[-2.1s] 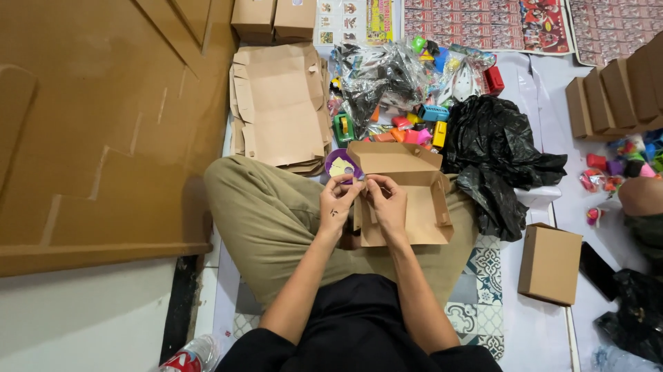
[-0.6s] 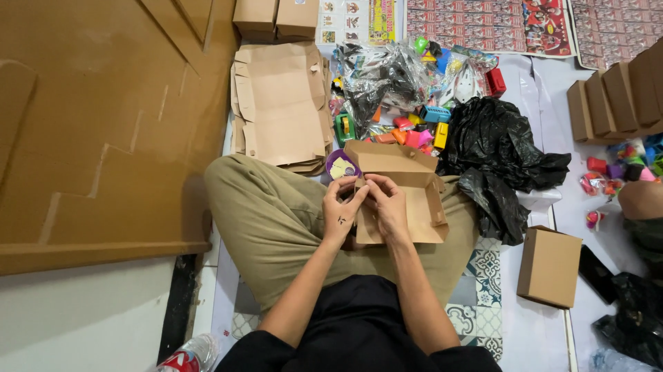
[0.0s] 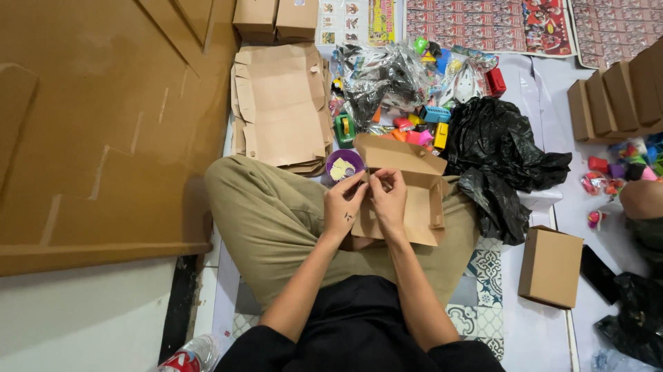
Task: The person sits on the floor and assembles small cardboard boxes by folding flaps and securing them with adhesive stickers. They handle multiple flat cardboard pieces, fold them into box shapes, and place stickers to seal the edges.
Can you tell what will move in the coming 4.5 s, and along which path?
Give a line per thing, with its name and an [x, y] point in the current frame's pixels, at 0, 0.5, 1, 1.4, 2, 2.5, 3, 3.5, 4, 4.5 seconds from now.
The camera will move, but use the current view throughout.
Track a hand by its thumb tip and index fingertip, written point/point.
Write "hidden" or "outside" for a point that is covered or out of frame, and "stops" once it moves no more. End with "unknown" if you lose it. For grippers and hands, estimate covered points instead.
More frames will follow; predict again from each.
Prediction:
open brown cardboard box: [407, 189] [419, 151] [422, 153] [420, 152] [415, 152] [413, 153] [404, 140] [393, 163] [391, 173] [390, 166]
left hand: [368, 186]/[365, 171] [373, 158]/[373, 146] [376, 153]/[374, 154] [364, 152]/[366, 152] [358, 150]/[362, 139] [358, 150]/[361, 141] [353, 149]/[353, 144] [338, 155]/[341, 154] [340, 160]/[342, 154] [338, 160]/[336, 154]
right hand: [371, 178]/[376, 174] [376, 152]/[381, 148] [378, 148]/[383, 145] [373, 148]/[377, 146] [362, 150]/[365, 149] [365, 153]/[372, 153] [358, 151]/[364, 153] [415, 172]/[422, 158] [413, 187]/[429, 157] [417, 175]/[463, 155]

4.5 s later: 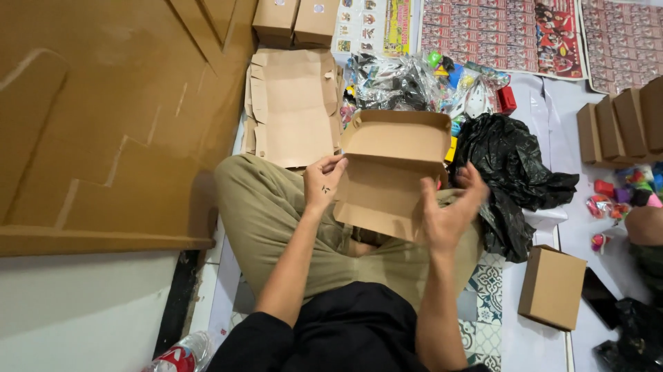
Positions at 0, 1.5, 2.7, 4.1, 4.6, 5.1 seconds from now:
open brown cardboard box: [395, 170] [405, 169] [379, 167] [379, 180] [379, 179] [388, 138]
left hand: [344, 161]/[342, 156] [352, 163]/[356, 158] [333, 151]/[339, 154] [395, 151]/[384, 145] [397, 160]/[394, 152] [409, 163]/[409, 158]
right hand: [422, 180]/[468, 163] [356, 169]/[358, 164] [412, 174]/[425, 154] [406, 173]/[409, 169] [411, 171]/[410, 172] [414, 164]/[415, 154]

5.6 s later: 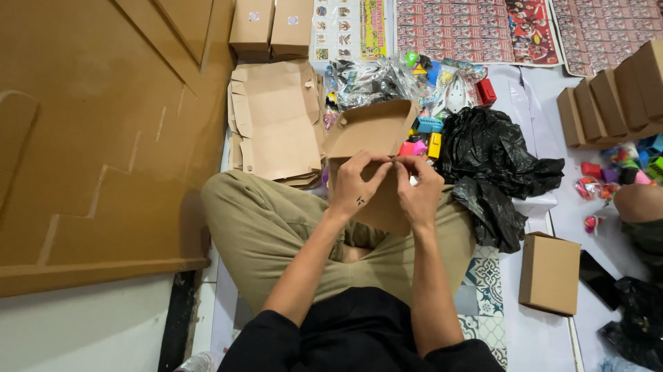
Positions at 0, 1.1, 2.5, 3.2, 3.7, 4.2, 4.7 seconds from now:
open brown cardboard box: [371, 155] [376, 162] [363, 158] [365, 160] [362, 169] [363, 167] [378, 152]
left hand: [390, 165]/[389, 163] [396, 180]/[395, 174] [388, 171]/[389, 167] [390, 173]/[394, 168] [391, 176]/[392, 170] [392, 175]/[395, 171] [399, 179]/[396, 178]
right hand: [395, 164]/[394, 161] [405, 181]/[408, 181] [397, 176]/[398, 174] stops

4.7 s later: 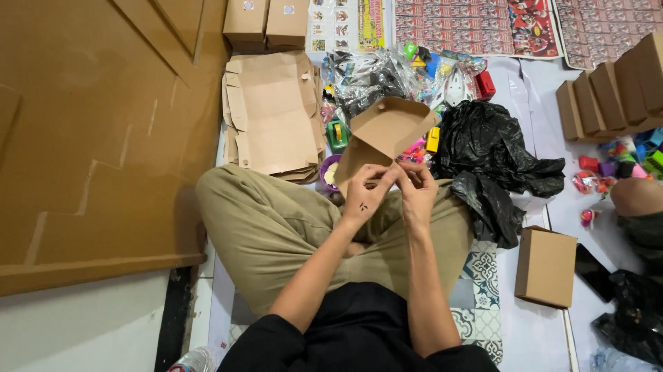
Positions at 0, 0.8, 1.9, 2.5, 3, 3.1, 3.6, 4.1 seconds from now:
open brown cardboard box: [375, 147] [378, 154] [395, 130] [371, 137] [372, 126] [371, 128] [369, 128] [365, 128]
left hand: [397, 174]/[393, 173] [392, 179]/[400, 185] [381, 179]/[375, 177] [382, 175]/[382, 173] [374, 171]/[376, 173] stops
right hand: [393, 167]/[400, 166] [410, 165]/[414, 159] [411, 159]/[423, 153] [398, 165]/[397, 176] [385, 174]/[388, 176] stops

